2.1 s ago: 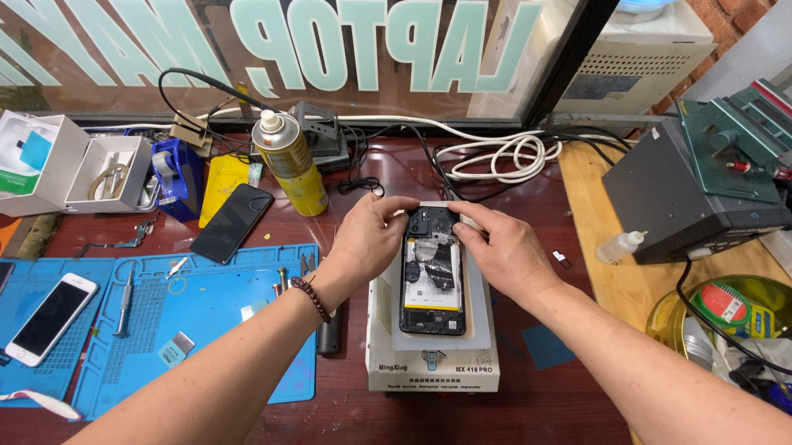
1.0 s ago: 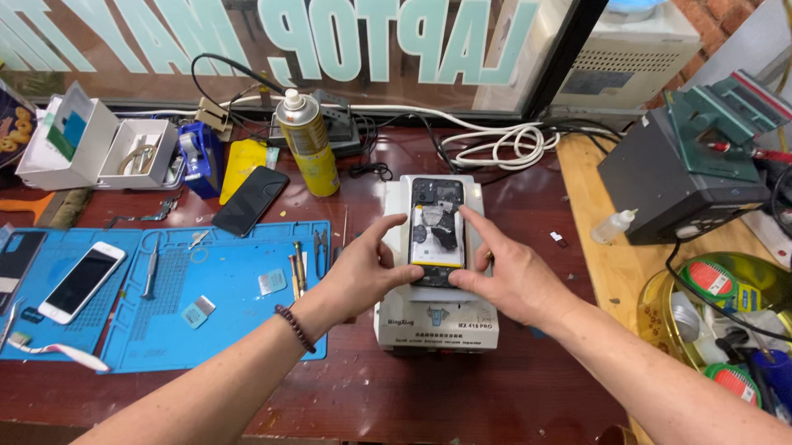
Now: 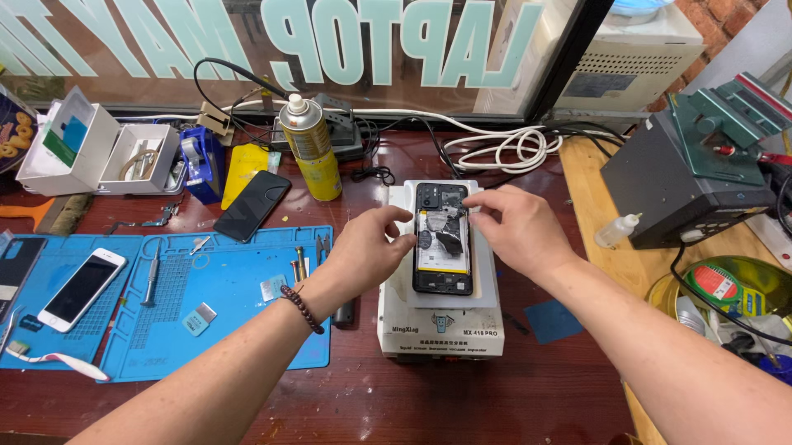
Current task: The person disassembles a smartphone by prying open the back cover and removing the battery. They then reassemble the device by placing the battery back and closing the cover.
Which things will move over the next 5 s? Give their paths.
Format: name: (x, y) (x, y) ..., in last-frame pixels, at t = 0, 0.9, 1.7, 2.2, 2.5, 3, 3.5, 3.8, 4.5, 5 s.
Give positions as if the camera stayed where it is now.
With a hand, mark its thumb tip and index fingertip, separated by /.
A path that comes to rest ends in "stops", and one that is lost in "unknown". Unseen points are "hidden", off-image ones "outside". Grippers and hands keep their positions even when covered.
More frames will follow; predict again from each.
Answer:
black smartphone with exposed battery: (443, 239) (440, 243) (439, 244) (440, 241) (438, 238) (437, 244) (446, 228) (484, 221) (454, 237) (443, 238)
left hand: (414, 239)/(409, 217) (444, 203)/(432, 204) (441, 170)/(438, 174) (483, 265)/(460, 216) (480, 273)/(450, 233) (417, 240)/(411, 246) (421, 222)/(430, 228) (429, 234)/(428, 220) (432, 222)/(438, 206) (428, 219)/(435, 210)
right hand: (471, 219)/(469, 202) (467, 221)/(465, 199) (466, 214)/(467, 211) (517, 257)/(515, 253) (526, 284)/(524, 278) (447, 261)/(454, 241) (418, 265)/(468, 216) (479, 236)/(490, 236) (473, 238)/(468, 221) (460, 230)/(464, 225)

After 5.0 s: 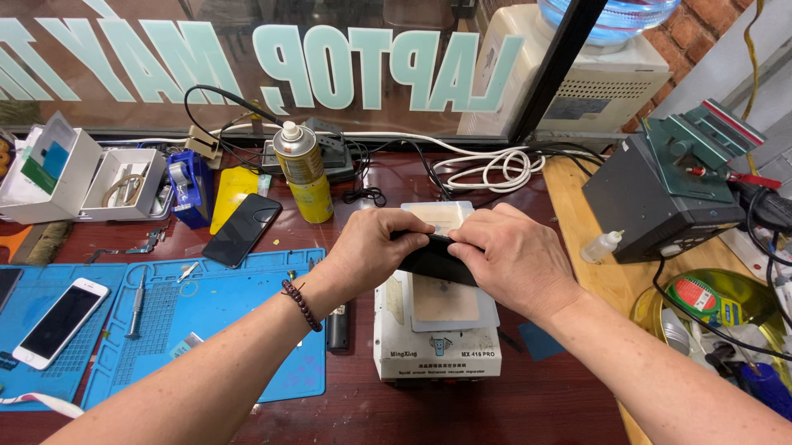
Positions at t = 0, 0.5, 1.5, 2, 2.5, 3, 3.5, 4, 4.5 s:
black smartphone with exposed battery: (437, 258) (435, 259) (437, 258) (437, 256) (448, 211) (449, 246) (446, 247) (439, 245) (427, 246)
left hand: (421, 239)/(427, 231) (429, 246)/(430, 237) (426, 233)/(430, 233) (425, 232)/(429, 233) (442, 200)/(442, 219) (443, 244)/(424, 244) (438, 240)/(430, 233) (436, 242)/(427, 222) (413, 235)/(411, 230)
right hand: (453, 250)/(457, 245) (442, 251)/(447, 243) (449, 245)/(444, 232) (450, 242)/(439, 224) (479, 214)/(491, 188) (462, 235)/(456, 222) (462, 234)/(456, 221) (452, 229)/(449, 224) (437, 232)/(432, 221)

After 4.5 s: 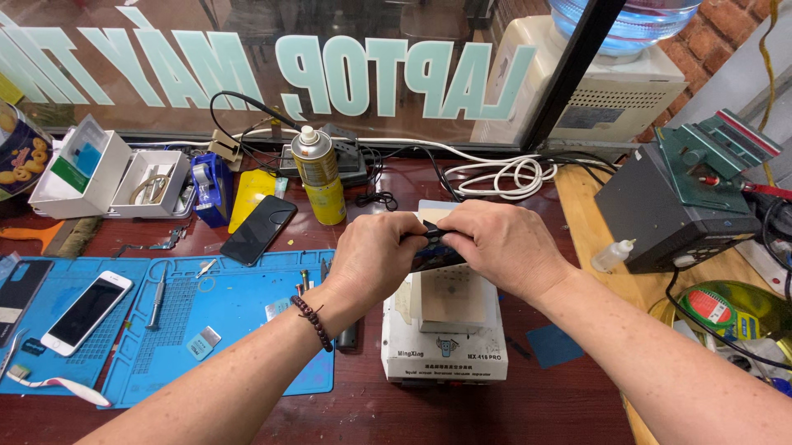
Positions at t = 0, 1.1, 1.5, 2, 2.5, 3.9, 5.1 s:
black smartphone with exposed battery: (436, 250) (431, 249) (451, 248) (452, 249) (451, 252) (479, 210) (454, 239)
small brass screwdriver: hidden hidden hidden (540, 267) hidden (519, 306) (519, 306)
left hand: (423, 238)/(421, 234) (429, 250)/(427, 218) (421, 241)/(435, 228) (422, 245)/(436, 233) (424, 244)/(437, 232) (484, 245)/(452, 206) (458, 216)/(452, 205)
right hand: (446, 236)/(441, 225) (437, 239)/(431, 224) (480, 221)/(481, 224) (478, 225)/(483, 227) (468, 227)/(481, 229) (498, 189)/(484, 183) (486, 225)/(477, 225)

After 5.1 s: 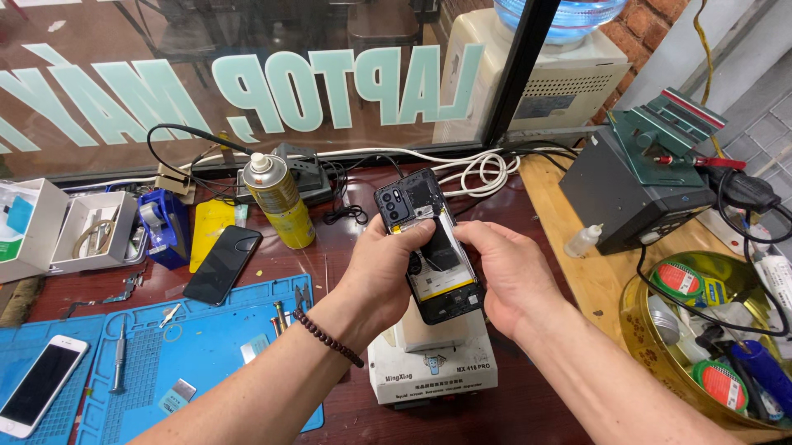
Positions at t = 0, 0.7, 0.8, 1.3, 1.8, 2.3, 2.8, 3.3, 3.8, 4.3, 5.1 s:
black smartphone with exposed battery: (429, 247) (430, 250) (431, 249) (431, 258) (436, 246) (434, 244) (404, 264) (424, 263) (420, 254) (419, 259) (416, 238)
left hand: (430, 224)/(423, 213) (431, 222)/(424, 213) (433, 222)/(426, 212) (438, 229)/(441, 226) (438, 219)/(439, 211) (443, 219)/(435, 205) (414, 232)/(403, 226) (421, 240)/(414, 224) (408, 230)/(407, 230) (412, 235)/(408, 235) (406, 202)/(405, 194)
right hand: (459, 229)/(450, 230) (465, 230)/(461, 216) (464, 230)/(459, 216) (467, 232)/(460, 223) (471, 223)/(474, 182) (464, 217)/(463, 198) (526, 230)/(520, 224) (437, 228)/(427, 232) (431, 220)/(423, 222) (444, 229)/(435, 224) (448, 207)/(444, 198)

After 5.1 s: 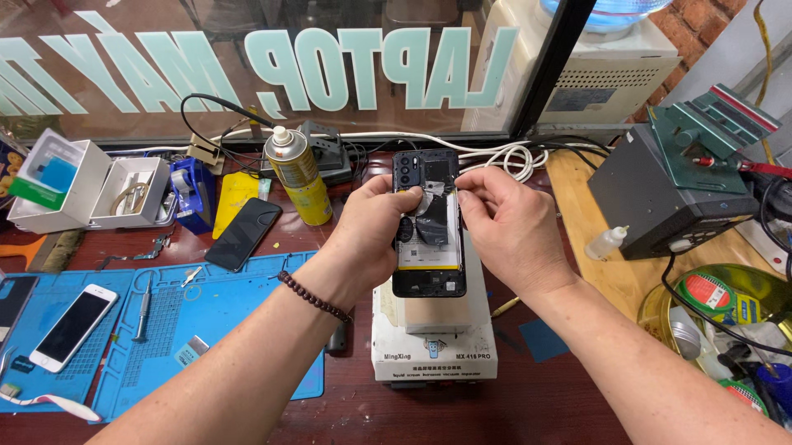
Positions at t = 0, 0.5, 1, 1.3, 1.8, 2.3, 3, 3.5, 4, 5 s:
black smartphone with exposed battery: (428, 224) (422, 227) (422, 219) (422, 218) (423, 217) (426, 218) (421, 217) (409, 222) (415, 221) (423, 221)
left hand: (421, 186)/(421, 179) (431, 191)/(413, 185) (434, 182)/(414, 174) (433, 181)/(414, 173) (436, 181)/(415, 174) (439, 184)/(418, 175) (424, 180)/(416, 177) (401, 178)/(428, 193) (408, 173)/(427, 189) (420, 173)/(428, 179)
right hand: (462, 195)/(459, 185) (450, 198)/(450, 188) (448, 192)/(451, 183) (454, 191)/(455, 188) (449, 192)/(453, 182) (463, 182)/(468, 182) (462, 204)/(465, 206) (510, 188)/(516, 202) (502, 201)/(503, 189) (446, 191)/(446, 186)

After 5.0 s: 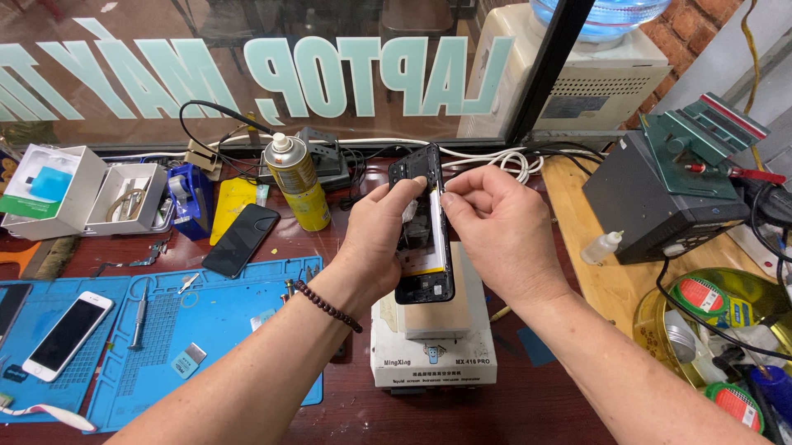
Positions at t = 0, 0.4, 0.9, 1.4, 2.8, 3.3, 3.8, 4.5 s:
left hand: (419, 179)/(426, 185) (417, 176)/(424, 183) (417, 181)/(427, 189) (407, 180)/(420, 190) (412, 196)/(425, 207) (411, 185)/(431, 198) (412, 176)/(446, 191) (417, 178)/(429, 191)
right hand: (444, 197)/(445, 192) (449, 190)/(441, 185) (450, 195)/(452, 198) (500, 192)/(501, 208) (434, 219)/(433, 202) (431, 205)/(429, 199) (412, 207)/(442, 150) (435, 207)/(445, 177)

